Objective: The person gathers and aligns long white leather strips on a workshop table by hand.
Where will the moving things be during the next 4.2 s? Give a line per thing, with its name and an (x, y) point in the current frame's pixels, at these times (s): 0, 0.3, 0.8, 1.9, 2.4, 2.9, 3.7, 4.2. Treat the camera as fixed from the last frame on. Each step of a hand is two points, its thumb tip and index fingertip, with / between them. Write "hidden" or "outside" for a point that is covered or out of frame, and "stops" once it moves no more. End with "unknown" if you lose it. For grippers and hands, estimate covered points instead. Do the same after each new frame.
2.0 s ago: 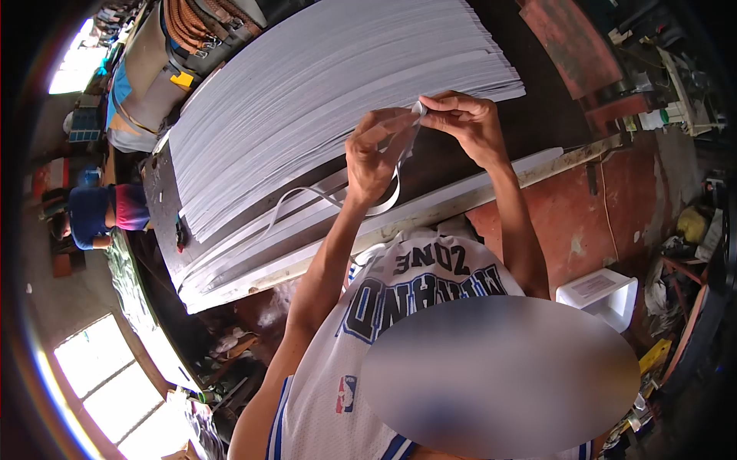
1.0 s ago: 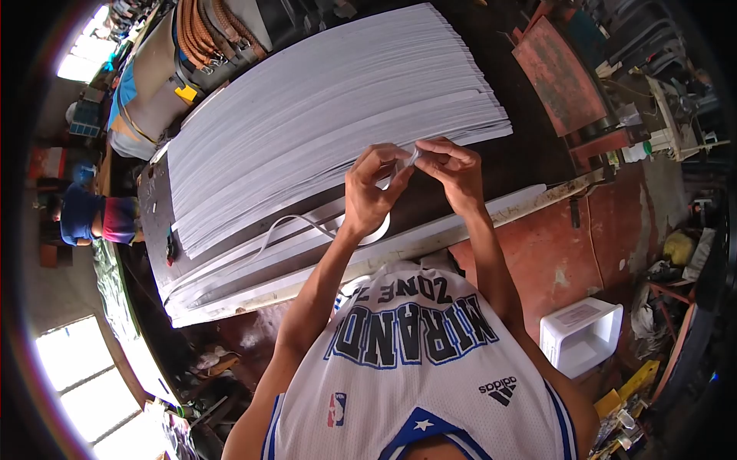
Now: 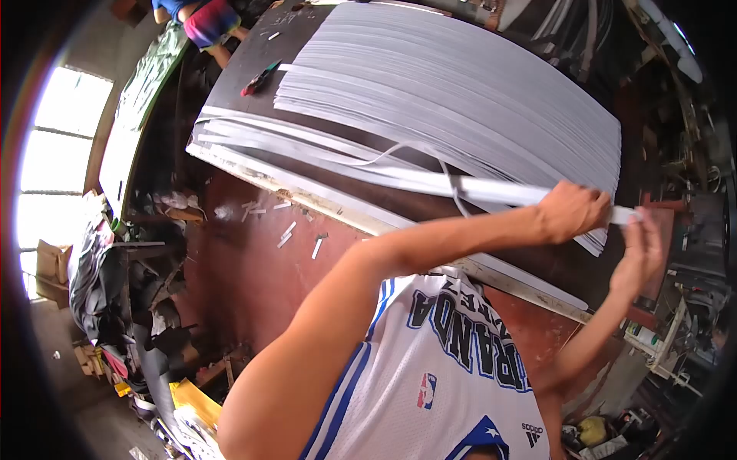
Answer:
bunch of long white leather strips: (403, 179) (441, 114) (312, 115) (527, 133) hidden hidden (451, 198) (426, 224)
left hand: (605, 226)/(599, 201) (684, 110)/(674, 76) (681, 115)/(679, 85) (661, 187)/(666, 160) unknown

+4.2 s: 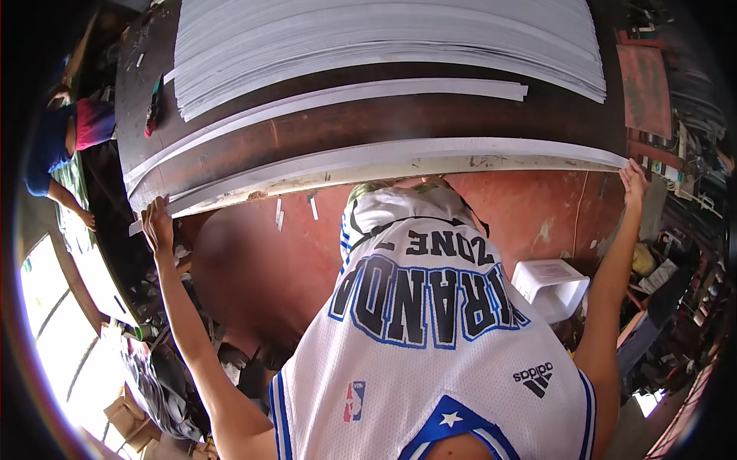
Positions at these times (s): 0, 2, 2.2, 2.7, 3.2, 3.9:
bunch of long white leather strips: (386, 151) (425, 157) (454, 157) (475, 152) (534, 159) (560, 160)
left hand: (164, 199)/(162, 203) (202, 207)/(197, 186) (208, 203)/(206, 186) (218, 210)/(213, 172) (564, 164)/(576, 144) (567, 148)/(571, 139)
right hand: (628, 164)/(629, 158) (604, 172)/(605, 166) (601, 165)/(602, 161) (600, 161)/(598, 159) (598, 158)/(596, 154) (582, 155)/(590, 146)

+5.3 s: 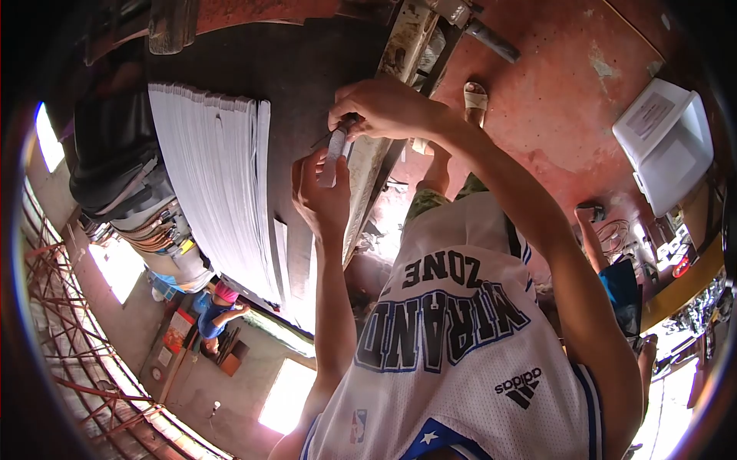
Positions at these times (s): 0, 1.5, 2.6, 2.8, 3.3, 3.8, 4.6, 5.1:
bunch of long white leather strips: (313, 255) (309, 271) (306, 265) (303, 259) (303, 256) (307, 263) (313, 249) (312, 248)
left hand: (340, 162)/(326, 153) (336, 163)/(324, 153) (336, 158)/(321, 149) (337, 157)/(320, 148) (337, 158)/(322, 149) (336, 155)/(323, 145) (338, 142)/(332, 138) (340, 143)/(335, 134)

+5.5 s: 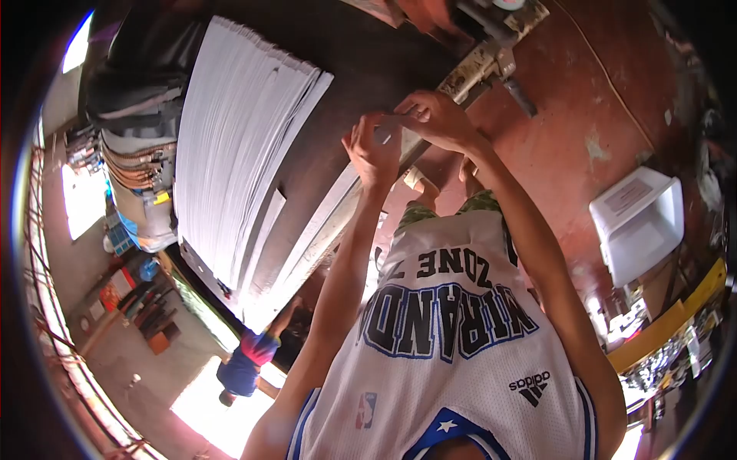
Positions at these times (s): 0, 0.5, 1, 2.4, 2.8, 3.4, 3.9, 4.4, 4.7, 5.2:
bunch of long white leather strips: (319, 219) (319, 217) (310, 231) (317, 231) (325, 224) (315, 232) (311, 235) (302, 246) (301, 247) (298, 254)
left hand: (396, 126)/(385, 120) (400, 124)/(386, 114) (400, 140)/(381, 112) (346, 193)/(342, 181) (400, 146)/(384, 114) (366, 197)/(345, 171) (339, 210)/(332, 196) (337, 209)/(327, 199) (334, 211)/(324, 202) (331, 215)/(322, 213)
right hand: (397, 124)/(399, 114) (398, 116)/(399, 109) (403, 108)/(403, 103) (417, 94)/(429, 86) (419, 93)/(432, 92) (413, 99)/(426, 99) (407, 105)/(423, 103) (347, 187)/(336, 186) stops

